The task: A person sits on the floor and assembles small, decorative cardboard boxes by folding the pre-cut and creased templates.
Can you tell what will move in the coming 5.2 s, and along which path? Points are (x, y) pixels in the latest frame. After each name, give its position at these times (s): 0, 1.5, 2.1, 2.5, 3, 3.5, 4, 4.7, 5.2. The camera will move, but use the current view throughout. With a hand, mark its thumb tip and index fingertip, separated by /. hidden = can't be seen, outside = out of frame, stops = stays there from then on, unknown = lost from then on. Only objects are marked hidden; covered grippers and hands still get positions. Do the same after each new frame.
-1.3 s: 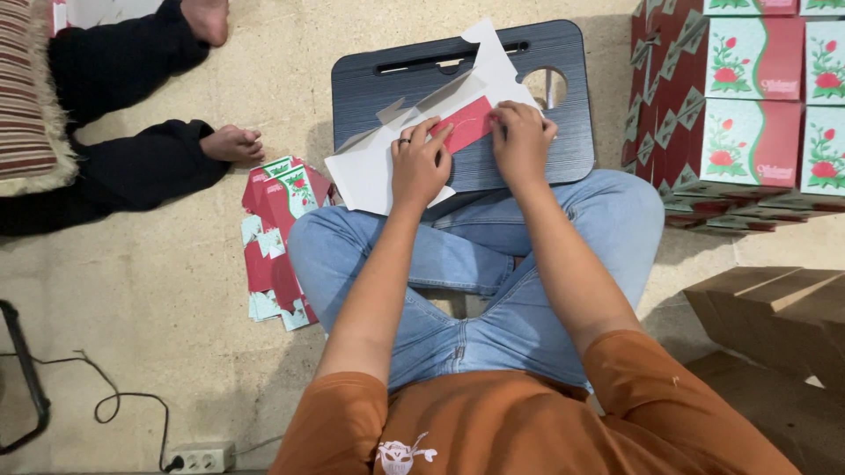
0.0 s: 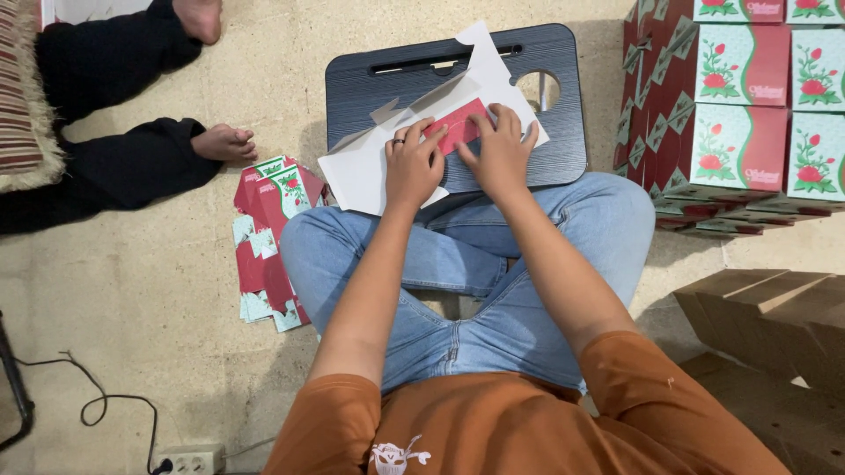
red and white cardboard box template: (426, 120) (418, 123) (414, 127) (413, 131) (426, 125) (426, 127) (430, 125) stops
left hand: (435, 148)/(447, 129) (421, 149)/(442, 131) (447, 209)/(414, 145) (424, 161)/(432, 151) (422, 151)/(412, 119) (422, 153)/(425, 131) (419, 150)/(420, 133) (421, 150)/(426, 145) (418, 148)/(427, 145)
right hand: (463, 143)/(471, 120) (441, 157)/(466, 119) (444, 145)/(472, 104) (463, 132)/(468, 103) (438, 153)/(464, 101) (437, 147)/(484, 90) (445, 141)/(472, 128) (458, 147)/(465, 140) (452, 153)/(461, 140)

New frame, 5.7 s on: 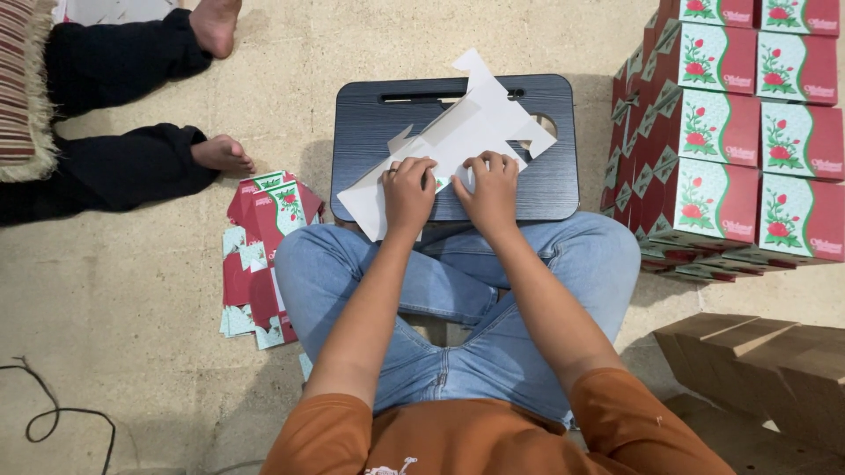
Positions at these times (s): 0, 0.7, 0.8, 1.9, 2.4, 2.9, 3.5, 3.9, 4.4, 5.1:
right hand: (458, 177)/(468, 167) (457, 178)/(468, 167) (458, 179)/(468, 166) (459, 179)/(468, 166) (461, 174)/(468, 166) (457, 177)/(468, 165) (450, 186)/(468, 164) (443, 188)/(465, 163) (446, 190)/(462, 165) (441, 199)/(461, 165)

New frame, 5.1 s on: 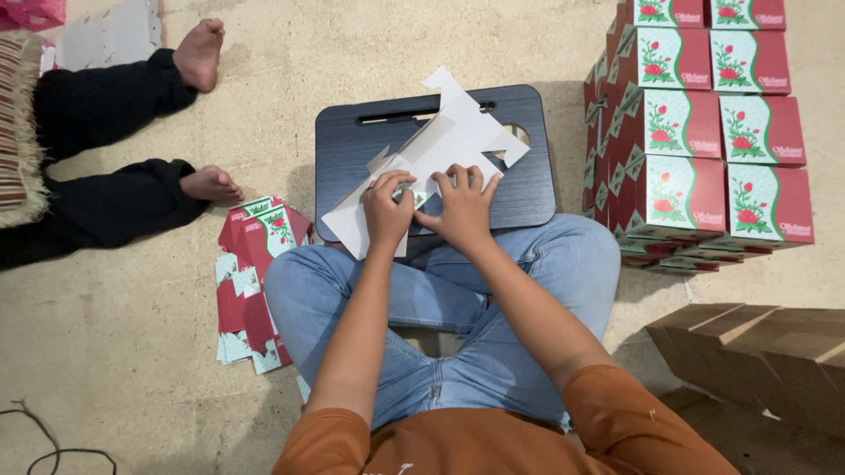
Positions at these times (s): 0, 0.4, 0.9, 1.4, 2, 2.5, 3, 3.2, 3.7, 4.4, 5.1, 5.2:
red and white cardboard box template: (425, 164) (426, 161) (426, 159) (428, 154) (433, 148) stops
left hand: (404, 192)/(416, 181) (415, 212)/(389, 174) (410, 227)/(405, 201) (402, 204)/(409, 198) (411, 198)/(416, 194) (409, 196)/(411, 183) (400, 191)/(406, 178) (397, 192)/(405, 178) (392, 201)/(410, 181) (389, 200)/(414, 186) (403, 192)/(411, 185) (402, 192)/(411, 184)
right hand: (418, 214)/(435, 180) (415, 213)/(428, 179) (417, 206)/(428, 183) (419, 199)/(440, 163) (430, 195)/(440, 169) (429, 197)/(431, 182) (428, 196)/(430, 181) (426, 195)/(430, 180) (411, 213)/(430, 179) (423, 196)/(434, 175) (403, 223)/(425, 176) (407, 219)/(425, 175)

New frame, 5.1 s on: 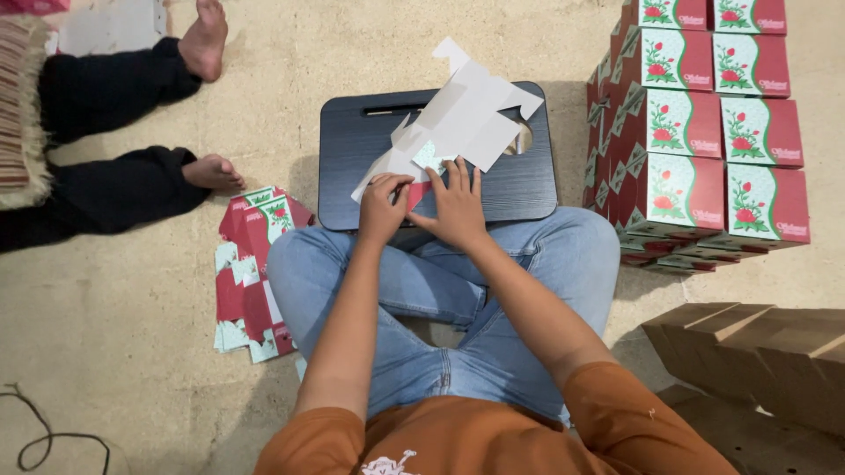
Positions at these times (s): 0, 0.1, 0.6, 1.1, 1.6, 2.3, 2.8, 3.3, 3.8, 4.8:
red and white cardboard box template: (437, 140) (437, 139) (435, 140) (431, 137) (418, 139) (363, 158) (363, 171) stops
left hand: (406, 186)/(414, 179) (405, 185)/(414, 177) (407, 187)/(416, 180) (402, 182)/(413, 180) (409, 197)/(399, 190) (415, 207)/(400, 187) (412, 202)/(408, 184) (424, 217)/(430, 168) (441, 202)/(429, 165) (439, 199)/(438, 171)
right hand: (405, 216)/(428, 170) (409, 213)/(428, 169) (415, 207)/(429, 172) (426, 229)/(418, 177) (409, 224)/(419, 185) (448, 174)/(451, 148) (452, 181)/(452, 151) (456, 176)/(448, 157) (450, 177)/(449, 163) (447, 176)/(449, 176)

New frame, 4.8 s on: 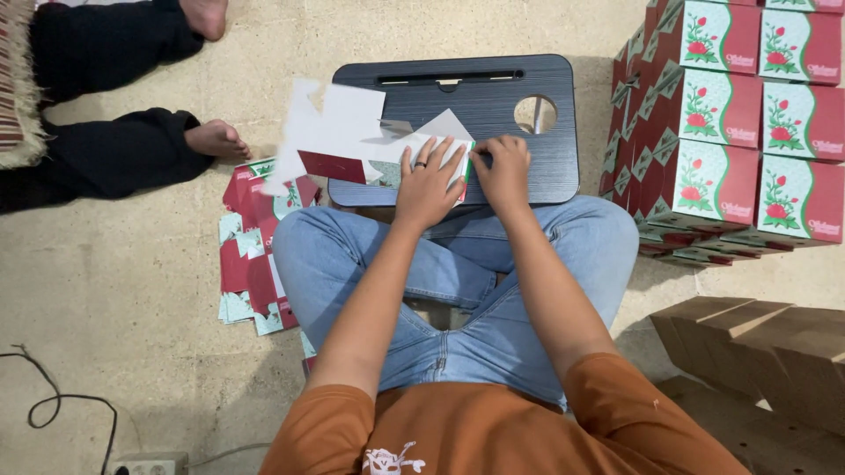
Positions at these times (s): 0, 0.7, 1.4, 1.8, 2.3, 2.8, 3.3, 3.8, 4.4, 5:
red and white cardboard box template: (378, 142) (378, 143) (378, 143) (377, 142) (378, 143) (377, 142) (377, 144) (377, 142) (377, 146) (413, 138)
left hand: (464, 179)/(464, 149) (465, 174)/(465, 149) (464, 175)/(465, 150) (464, 176)/(464, 150) (466, 176)/(466, 150) (465, 175)/(465, 150) (465, 176)/(465, 149) (461, 178)/(461, 146) (461, 180)/(461, 147) (405, 157)/(410, 140)
right hand: (473, 154)/(475, 154) (474, 153)/(475, 153) (470, 160)/(472, 159) (470, 159)/(471, 157) (478, 151)/(479, 151) (471, 162)/(471, 160) (474, 150)/(474, 148) (459, 159)/(469, 140) (464, 158)/(471, 140) (508, 141)/(505, 117)

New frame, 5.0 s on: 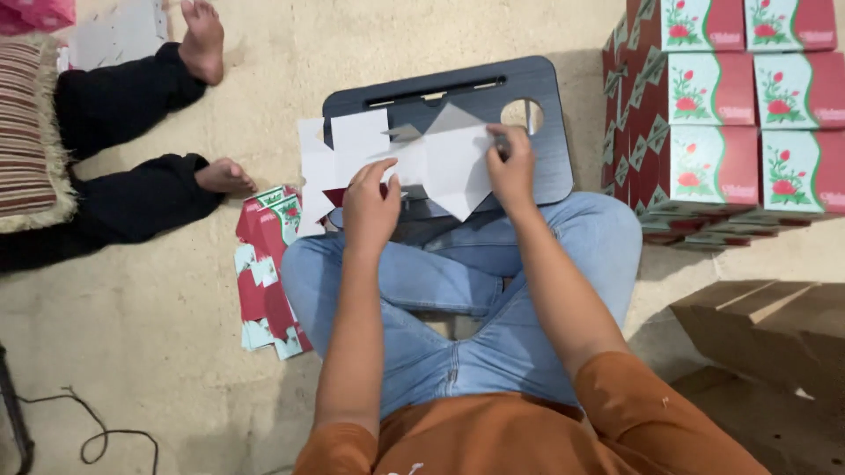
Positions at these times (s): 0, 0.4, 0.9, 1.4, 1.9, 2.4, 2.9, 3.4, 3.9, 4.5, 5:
red and white cardboard box template: (400, 158) (416, 174) (422, 172) (428, 156) (421, 152) (423, 151) (424, 149) (423, 146) (425, 147) (419, 145) (415, 147)
left hand: (393, 178)/(397, 161) (433, 205)/(429, 181) (442, 207)/(440, 186) (397, 212)/(398, 197) (406, 198)/(387, 164) (411, 192)/(404, 172) (414, 191)/(410, 176) (415, 189)/(410, 173) (420, 192)/(413, 171) (419, 194)/(417, 174) (419, 194)/(421, 184)
right hand: (495, 148)/(489, 125) (510, 123)/(514, 110) (491, 148)/(520, 119) (508, 136)/(550, 114) (444, 169)/(461, 142) (440, 173)/(449, 147) (432, 178)/(435, 156) (430, 180)/(430, 170) (443, 170)/(444, 166) (434, 180)/(433, 170) (424, 190)/(412, 172)

